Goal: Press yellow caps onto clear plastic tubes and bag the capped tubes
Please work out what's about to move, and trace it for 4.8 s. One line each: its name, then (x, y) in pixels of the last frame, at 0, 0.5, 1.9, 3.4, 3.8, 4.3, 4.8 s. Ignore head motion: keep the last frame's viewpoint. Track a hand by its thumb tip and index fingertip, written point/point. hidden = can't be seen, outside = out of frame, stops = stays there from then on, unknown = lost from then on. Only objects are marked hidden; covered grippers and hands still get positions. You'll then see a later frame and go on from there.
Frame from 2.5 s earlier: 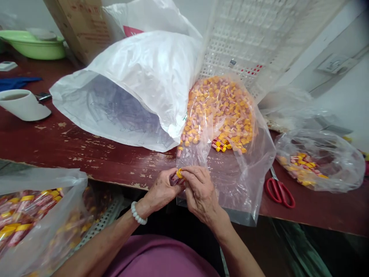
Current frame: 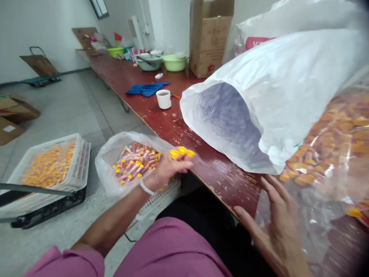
bunch of clear plastic tubes: (182, 155) (140, 166) hidden hidden hidden hidden hidden
bunch of clear plastic tubes: hidden hidden hidden (196, 156) (204, 163) (205, 161) (222, 161)
left hand: (193, 168)/(189, 165) (148, 167)/(145, 164) (230, 141)/(234, 139) (199, 157)/(199, 154) (204, 163)/(209, 158) (198, 157)/(208, 147) (217, 162)/(217, 152)
right hand: (238, 208)/(259, 180) (253, 208)/(257, 192) (246, 153)/(240, 152) (239, 152)/(234, 146) (231, 143)/(226, 145) (226, 152)/(226, 146) (222, 163)/(226, 158)

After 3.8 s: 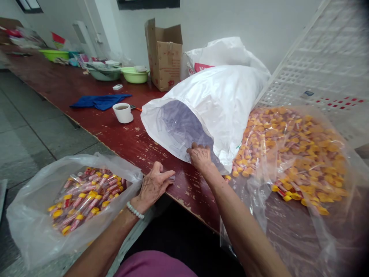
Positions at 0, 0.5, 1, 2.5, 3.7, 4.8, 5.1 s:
bunch of clear plastic tubes: (170, 178) (172, 175) (187, 173) (192, 179) (218, 205) (223, 204) (225, 208)
yellow cap with pink stem: hidden hidden hidden hidden (234, 206) (230, 199) (234, 205)
left hand: (170, 178)/(175, 171) (164, 172)/(173, 161) (182, 174)/(182, 164) (200, 186)/(197, 175) (233, 226)/(229, 208) (233, 224)/(229, 208) (234, 227)/(233, 209)
right hand: (193, 153)/(189, 154) (189, 162)/(189, 157) (186, 175)/(189, 169) (279, 186)/(283, 184) (235, 222)/(237, 207) (284, 212)/(287, 203) (298, 213)/(301, 208)

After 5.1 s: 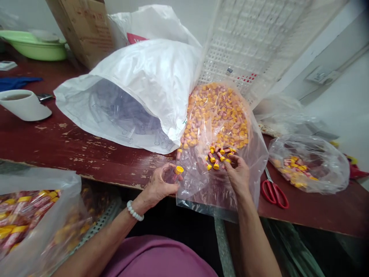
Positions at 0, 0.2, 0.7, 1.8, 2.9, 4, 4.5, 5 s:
bunch of clear plastic tubes: (172, 175) (175, 178) (173, 182) (178, 181) (174, 180) (164, 183) (1, 187) hidden
yellow cap with pink stem: (227, 161) (204, 164) (176, 182) hidden hidden hidden hidden hidden
left hand: (181, 186)/(179, 173) (184, 189)/(183, 178) (181, 194)/(181, 182) (181, 186)/(182, 181) (174, 188)/(179, 177) (175, 201)/(173, 192) (35, 191)/(29, 186) (28, 233)/(24, 223)
right hand: (223, 159)/(225, 155) (204, 165)/(209, 158) (169, 199)/(174, 174) (188, 180)/(180, 170) (198, 171)/(195, 165) (166, 197)/(165, 174) (183, 169)/(184, 157) (176, 166)/(174, 158)

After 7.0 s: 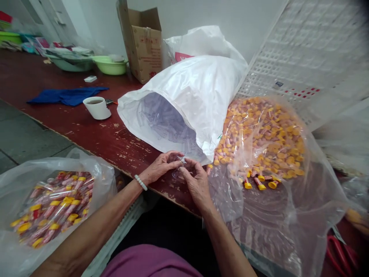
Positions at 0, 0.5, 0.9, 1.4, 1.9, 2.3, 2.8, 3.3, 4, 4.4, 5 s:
bunch of clear plastic tubes: (180, 164) (179, 173) (186, 177) (194, 194) (194, 188) (195, 189) (202, 199) (191, 184) (195, 190) (203, 202) (205, 203)
yellow cap with pink stem: hidden hidden (250, 177) (212, 194) (203, 185) (205, 188) hidden hidden hidden hidden hidden
left hand: (181, 163)/(184, 158) (186, 182)/(186, 168) (198, 186)/(194, 179) (206, 206)/(205, 198) (206, 198)/(201, 191) (206, 200)/(202, 189) (207, 211)/(206, 207) (201, 195)/(197, 186) (203, 200)/(199, 191) (208, 208)/(207, 205) (204, 210)/(207, 209)
right hand: (181, 167)/(184, 160) (202, 175)/(203, 166) (248, 181)/(248, 181) (216, 197)/(215, 181) (246, 184)/(242, 175) (254, 184)/(248, 179) (242, 179)/(236, 168) (248, 175)/(245, 174) (244, 174)/(241, 174) (214, 209)/(203, 197) (237, 184)/(235, 171)

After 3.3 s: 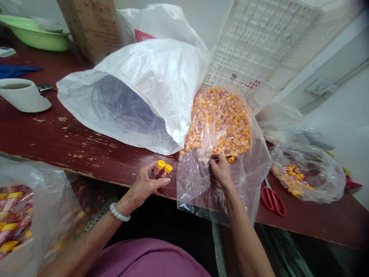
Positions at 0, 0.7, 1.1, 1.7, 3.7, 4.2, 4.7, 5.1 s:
bunch of clear plastic tubes: (162, 171) (167, 175) (174, 184) (177, 185) hidden hidden hidden hidden
bunch of clear plastic tubes: hidden hidden hidden hidden hidden hidden (122, 128) (124, 138)
left hand: (172, 178)/(168, 171) (174, 183)/(172, 176) (180, 189)/(179, 187) (177, 192)/(180, 190) (7, 173)/(15, 165) (119, 128)/(131, 127) (121, 136)/(126, 130) (131, 144)/(131, 135)
right hand: (213, 155)/(211, 154) (210, 154)/(208, 155) (182, 187)/(172, 179) (200, 161)/(198, 151) unknown

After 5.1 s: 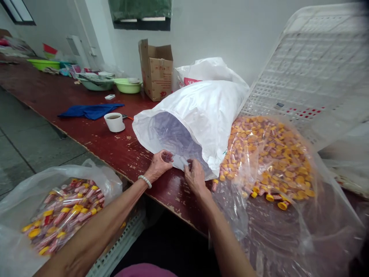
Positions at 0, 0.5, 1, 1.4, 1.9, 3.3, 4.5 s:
bunch of clear plastic tubes: (167, 158) (187, 182) (186, 183) (191, 186) (197, 197) (204, 201) (214, 215)
yellow cap with pink stem: hidden hidden hidden hidden (240, 195) (214, 201) hidden
left hand: (172, 163)/(172, 156) (192, 195)/(191, 182) (199, 193)/(192, 182) (198, 195)/(197, 182) (204, 208)/(207, 192) (210, 218)/(214, 202) (213, 230)/(224, 217)
right hand: (188, 166)/(188, 161) (193, 191)/(193, 178) (272, 189)/(277, 189) (250, 197)/(249, 194) (249, 199)/(242, 193) (256, 210)/(262, 207) (257, 196)/(256, 190)

